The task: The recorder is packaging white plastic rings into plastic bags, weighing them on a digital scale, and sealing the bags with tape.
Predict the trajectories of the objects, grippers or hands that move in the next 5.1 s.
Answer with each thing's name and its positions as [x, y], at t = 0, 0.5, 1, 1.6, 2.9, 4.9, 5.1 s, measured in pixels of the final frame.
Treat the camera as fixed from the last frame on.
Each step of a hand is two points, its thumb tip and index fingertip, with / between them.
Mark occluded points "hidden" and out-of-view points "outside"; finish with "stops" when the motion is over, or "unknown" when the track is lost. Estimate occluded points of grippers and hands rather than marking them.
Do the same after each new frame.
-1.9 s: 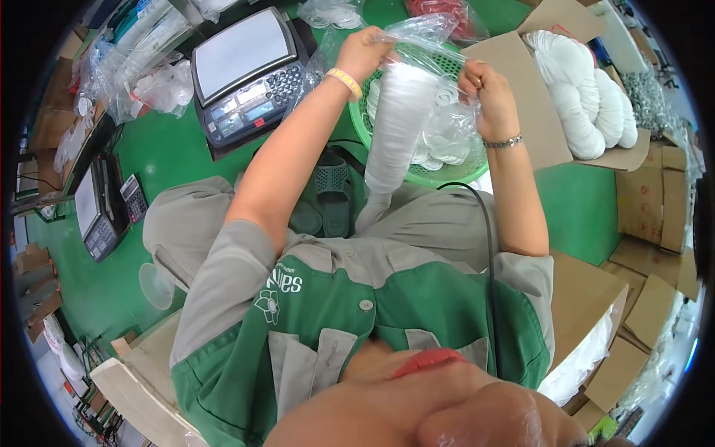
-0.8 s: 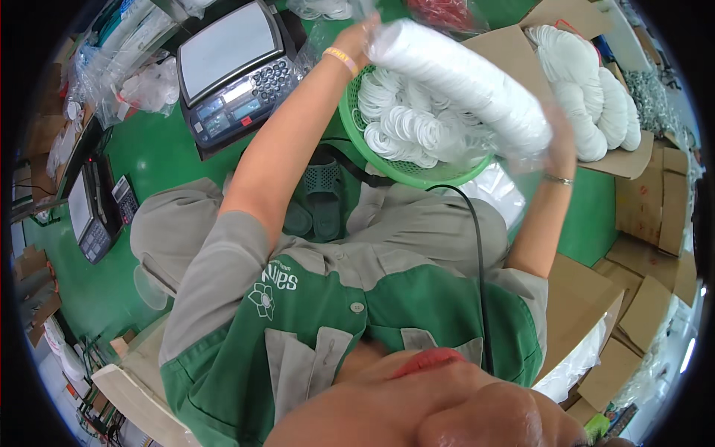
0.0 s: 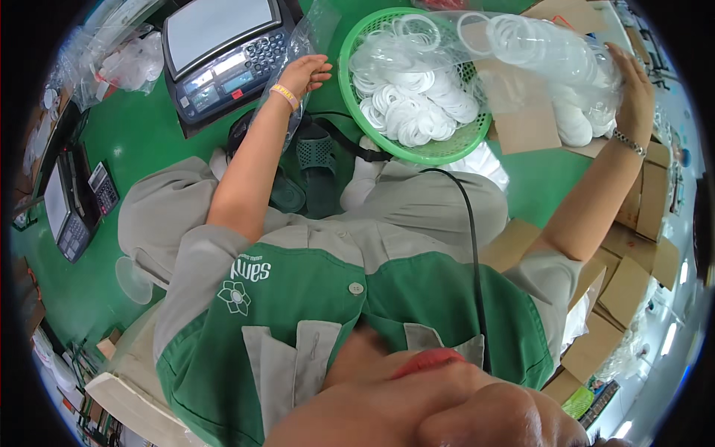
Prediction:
long clear plastic sleeve: [525, 61] [529, 100] [566, 93] [552, 58] [470, 33] [225, 66] [242, 53]
long clear plastic sleeve: [299, 61] [299, 61] [295, 82] [270, 71] [335, 164] [192, 224] [201, 211]
left hand: [321, 61]/[326, 60] [284, 65]/[288, 62] [298, 91]/[270, 76] [256, 58]/[266, 50] [374, 120]/[371, 96] [218, 74]/[219, 61] [222, 68]/[223, 53]
right hand: [619, 52]/[610, 38] [608, 61]/[610, 59] unknown

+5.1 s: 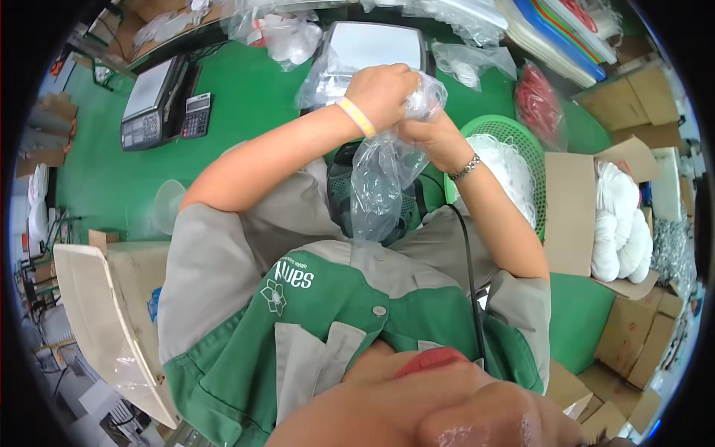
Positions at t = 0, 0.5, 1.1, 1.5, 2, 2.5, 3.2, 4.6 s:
long clear plastic sleeve: [422, 98] [430, 103] [418, 59] [445, 57] [421, 94] [379, 61] hidden hidden
long clear plastic sleeve: [380, 173] [398, 155] [396, 106] [419, 106] [408, 122] [371, 87] hidden hidden
small clear plastic scrap: hidden hidden hidden hidden hidden hidden [403, 74] [315, 41]
left hand: [403, 98]/[407, 88] [419, 95]/[420, 89] [401, 32]/[409, 20] [423, 59]/[438, 35] [404, 82]/[404, 57] [369, 61]/[378, 52] [239, 25]/[243, 27] [284, 40]/[288, 25]
right hand: [396, 127]/[393, 95] [409, 121]/[407, 99] [411, 91]/[414, 51] [422, 68]/[424, 43] [416, 108]/[418, 76] [410, 110]/[406, 53] [410, 86]/[406, 71] [318, 48]/[313, 42]

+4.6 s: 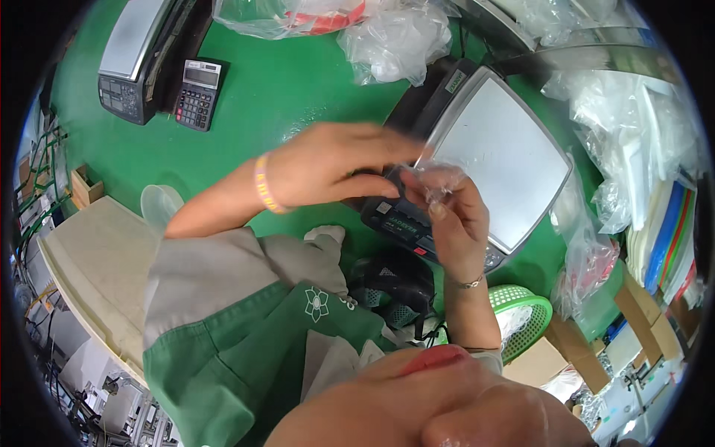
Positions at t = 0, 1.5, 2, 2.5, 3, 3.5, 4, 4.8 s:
clear plastic bag: hidden hidden hidden [446, 426] [496, 433] [453, 427] [457, 393] [487, 381]
left hand: [377, 153]/[407, 115] [418, 381]/[449, 378] [405, 383]/[433, 370] [444, 404]/[490, 401] [498, 420]/[509, 423] [462, 429]/[469, 422] [442, 415]/[455, 420] [493, 386]/[507, 384]
right hand: [431, 203]/[433, 184] [439, 398]/[438, 395] [422, 343]/[420, 344] outside [506, 446]/[519, 440] [469, 426]/[471, 414] [453, 383]/[467, 370] [500, 292]/[514, 281]

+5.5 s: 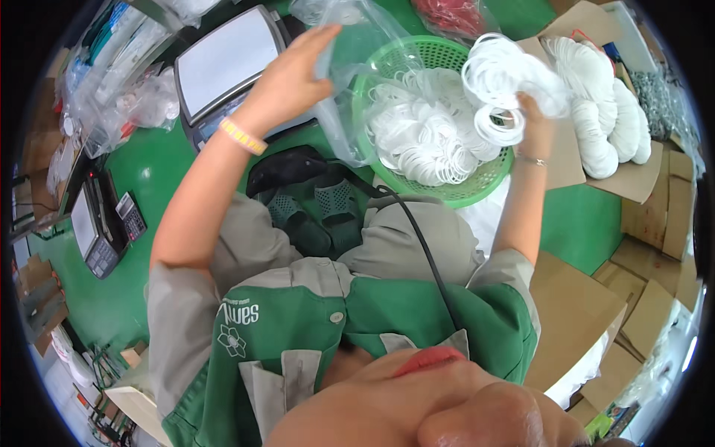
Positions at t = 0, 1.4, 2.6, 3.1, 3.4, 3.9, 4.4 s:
clear plastic bag: [363, 78] [321, 86] [229, 41] [205, 64] [204, 74] [211, 73] [211, 73]
bunch of white plastic rings: [505, 80] [318, 119] [247, 35] [224, 60] [219, 68] stops
left hand: [315, 78]/[335, 25] [266, 75]/[286, 19] unknown
right hand: [514, 92]/[520, 81] [439, 140]/[446, 126] [445, 119]/[445, 117] [413, 157]/[439, 124] [416, 152]/[442, 124] [415, 167]/[436, 128] [415, 166]/[428, 131]

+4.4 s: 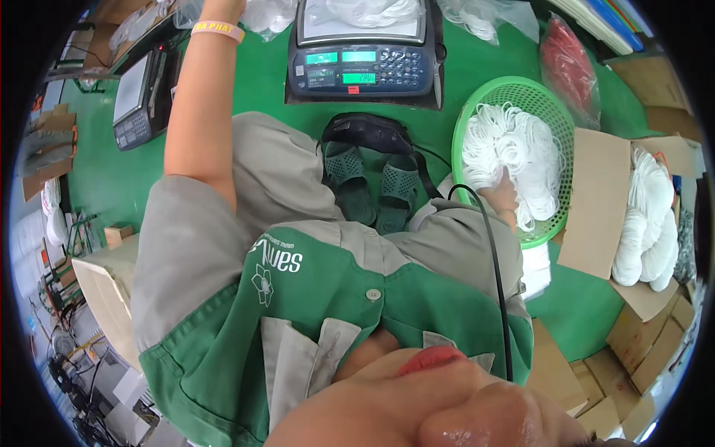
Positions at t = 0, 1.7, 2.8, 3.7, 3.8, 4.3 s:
clear plastic bag: [363, 11] outside outside outside outside outside
bunch of white plastic rings: [492, 168] outside hidden hidden hidden hidden
right hand: [479, 191]/[504, 167] outside outside outside outside [516, 134]/[525, 128]

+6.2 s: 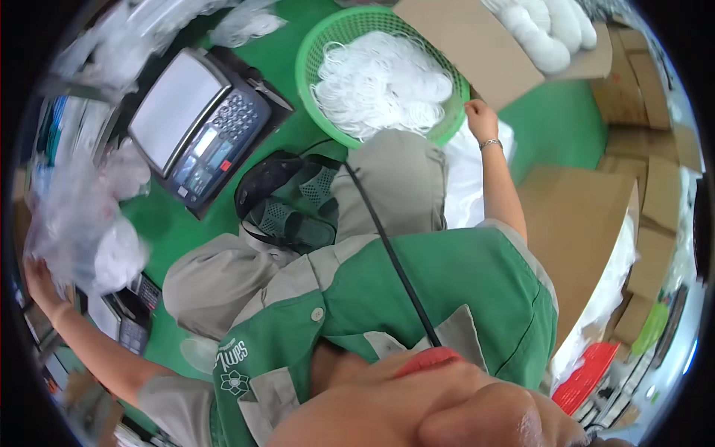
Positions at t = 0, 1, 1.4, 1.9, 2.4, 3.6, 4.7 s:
clear plastic bag: [95, 235] [126, 233] stops
clear plastic bag: hidden [490, 152] [425, 45] [290, 144] [273, 108] [273, 79] [259, 80]
bunch of white plastic rings: [116, 257] [130, 244] stops
left hand: [35, 263]/[29, 258] [124, 132]/[122, 114] [328, 69]/[327, 37] [254, 112]/[234, 118] [198, 113]/[194, 92] [188, 95]/[184, 69] [210, 85]/[200, 43]
right hand: [467, 105]/[466, 105] [538, 146]/[520, 130] [562, 66]/[537, 33] [268, 107]/[273, 108] [320, 29]/[317, 28] [344, 99]/[355, 63] [374, 83]/[363, 75]

